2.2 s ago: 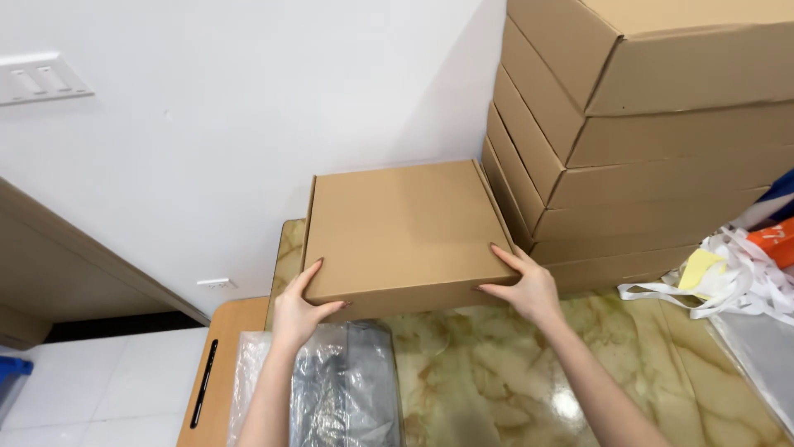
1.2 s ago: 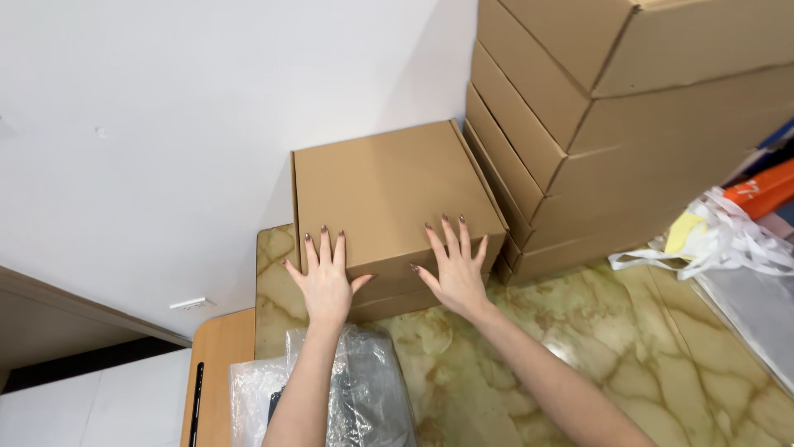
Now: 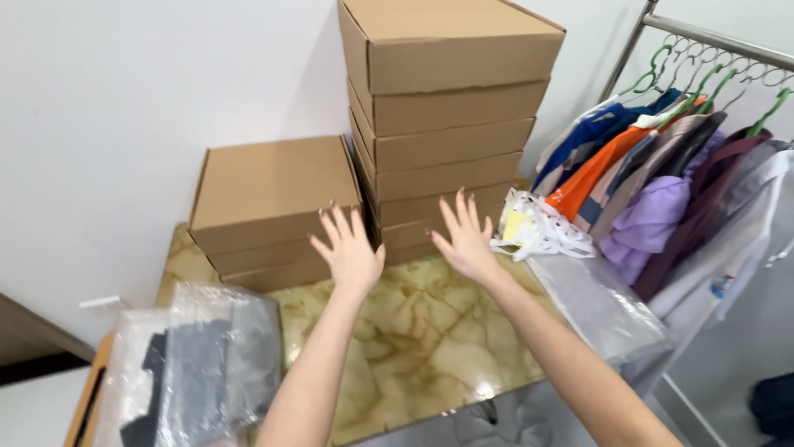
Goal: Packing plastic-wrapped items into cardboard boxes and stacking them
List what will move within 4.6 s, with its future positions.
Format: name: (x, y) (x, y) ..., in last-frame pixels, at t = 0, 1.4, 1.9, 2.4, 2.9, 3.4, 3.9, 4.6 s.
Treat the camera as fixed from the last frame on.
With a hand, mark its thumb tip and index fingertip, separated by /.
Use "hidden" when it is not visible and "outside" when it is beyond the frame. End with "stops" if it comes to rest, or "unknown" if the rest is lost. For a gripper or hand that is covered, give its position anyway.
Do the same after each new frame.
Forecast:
brown cardboard box: (449, 37) (449, 35) (451, 32) (477, 41) (471, 44) (496, 90) (538, 214) (519, 354)
left hand: (383, 248)/(352, 210) (406, 36)/(381, 26) (409, 26)/(376, 19) (431, 41)/(399, 28) (429, 30)/(402, 35) (472, 135)/(435, 117) (514, 335)/(479, 299) (503, 429)/(474, 403)
right hand: (434, 234)/(442, 200) (530, 17)/(544, 11) (532, 19)/(546, 15) (564, 46)/(583, 18) (562, 64)/(574, 32) (599, 125)/(621, 84) (677, 271)/(699, 234) (631, 388)/(630, 352)

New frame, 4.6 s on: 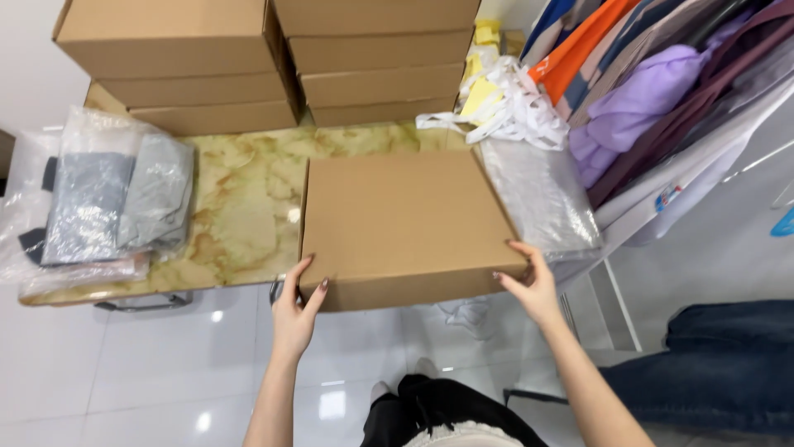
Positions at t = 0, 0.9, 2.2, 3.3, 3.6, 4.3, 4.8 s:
brown cardboard box: (403, 226) (386, 153) (380, 146) (377, 141) (377, 140) (376, 140) (370, 124)
left hand: (325, 283)/(309, 257) (336, 207)/(297, 187) (323, 186)/(307, 212) (329, 211)/(296, 242) (327, 230)/(289, 233) (273, 225)/(276, 231) (264, 197)/(262, 204)
right hand: (501, 274)/(517, 242) (458, 189)/(488, 172) (448, 175)/(464, 187) (457, 184)/(472, 194) (466, 184)/(476, 177) (509, 192)/(489, 176) (504, 161)/(492, 148)

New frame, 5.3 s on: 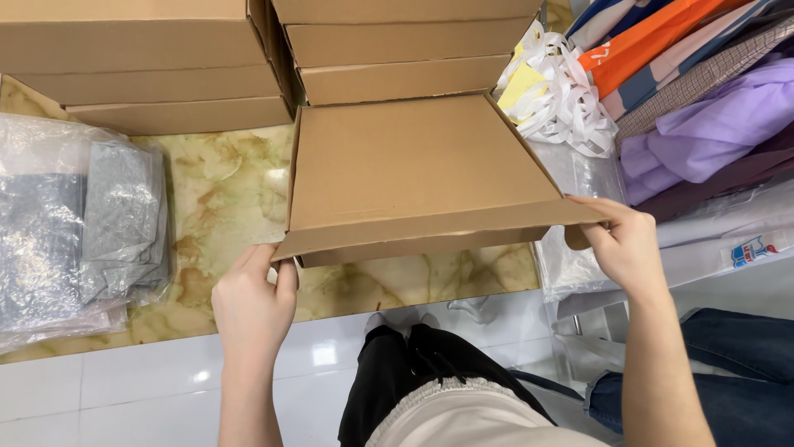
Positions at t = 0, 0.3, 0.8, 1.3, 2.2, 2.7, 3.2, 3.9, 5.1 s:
brown cardboard box: (412, 176) (416, 189) (417, 200) (415, 197) (420, 156) (417, 159) (421, 153) (413, 159) (356, 209)
left hand: (276, 271)/(285, 259) (281, 290)/(275, 301) (284, 310)/(273, 323) (247, 192)/(240, 221) (276, 94)/(280, 101) (270, 60)/(273, 66) (285, 51)/(271, 46) (290, 173)/(269, 165) (282, 266)/(260, 260)
right hand: (585, 216)/(569, 201) (597, 234)/(578, 213) (587, 254)/(566, 246) (630, 166)/(621, 147) (532, 106)/(555, 80) (563, 83)/(558, 105) (562, 58)/(556, 79) (514, 128)/(569, 82) (286, 164)/(301, 130)

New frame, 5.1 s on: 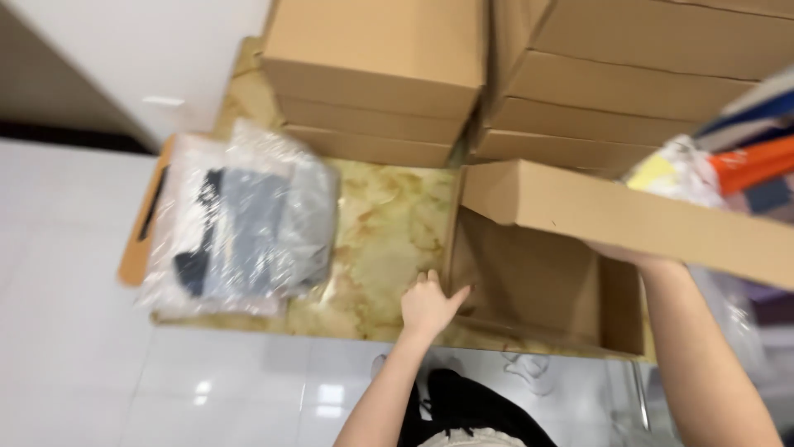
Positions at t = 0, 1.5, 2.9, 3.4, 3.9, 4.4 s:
brown cardboard box: (552, 255) (563, 218) (542, 222) stops
gray garment in clear plastic bag: (275, 221) (275, 221) (270, 221) (309, 236) (313, 236) (324, 243)
left hand: (468, 291)/(435, 282) (447, 304)/(432, 319) (201, 278)/(209, 287) (229, 268)/(235, 279) (267, 291)/(265, 287) (262, 309)/(266, 301)
right hand: (544, 208)/(553, 183) (549, 172)/(562, 136) (308, 178)/(316, 181) (370, 211)/(372, 220) (345, 185)/(350, 173) (362, 195)/(359, 195)

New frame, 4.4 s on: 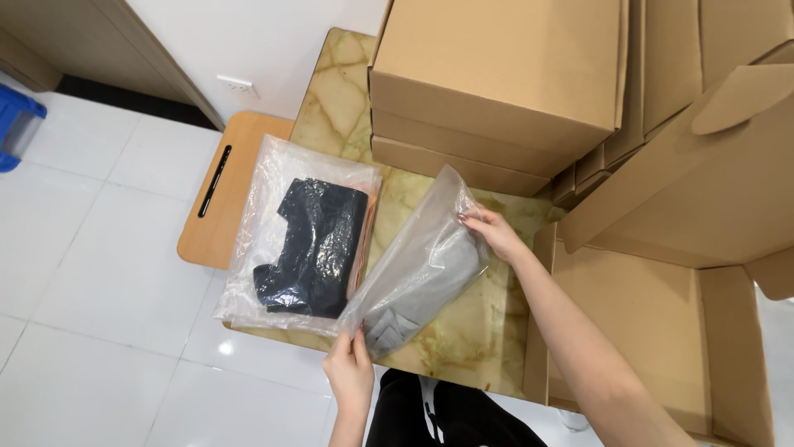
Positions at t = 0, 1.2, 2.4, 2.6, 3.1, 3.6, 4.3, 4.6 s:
brown cardboard box: (645, 273) (645, 273) (645, 273) (645, 273) (645, 273) (659, 267) (691, 346) (689, 358)
gray garment in clear plastic bag: (418, 267) (608, 348) (684, 307) (667, 299) (687, 316) (687, 316) hidden hidden
left hand: (357, 334)/(359, 324) (501, 327)/(499, 332) (639, 300)/(634, 260) (639, 316)/(625, 283) (706, 236)/(695, 214) (673, 190)/(654, 201) (705, 417)/(740, 375) outside
right hand: (463, 220)/(459, 219) (711, 322)/(714, 335) (741, 310)/(777, 295) (691, 315)/(708, 298) outside outside outside outside

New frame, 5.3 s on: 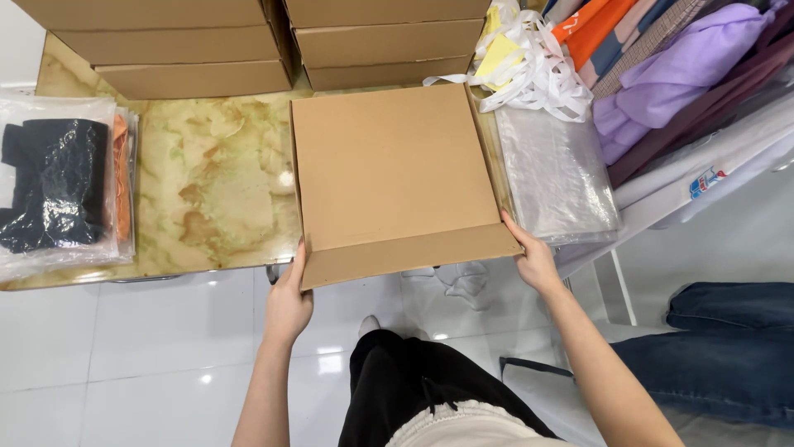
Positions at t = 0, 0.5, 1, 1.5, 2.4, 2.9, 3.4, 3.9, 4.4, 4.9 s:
brown cardboard box: (397, 180) (397, 176) (403, 166) (392, 116) (385, 111) (388, 103) (381, 100) (386, 103) (389, 152) (388, 175)
left hand: (302, 289)/(303, 243) (317, 278)/(316, 237) (246, 191)/(253, 158) (200, 95)/(203, 126) outside/(218, 32) (251, 60)/(245, 18) (357, 37)/(345, 9) (305, 38)/(282, 28) (287, 122)/(238, 98) (287, 210)/(265, 196)
right hand: (520, 253)/(501, 212) (516, 249)/(504, 210) (550, 159)/(540, 139) (554, 72)/(560, 100) outside/(527, 28) (498, 47)/(494, 15) (375, 43)/(370, 17) (432, 16)/outside (444, 114)/(490, 79) (450, 217)/(495, 170)

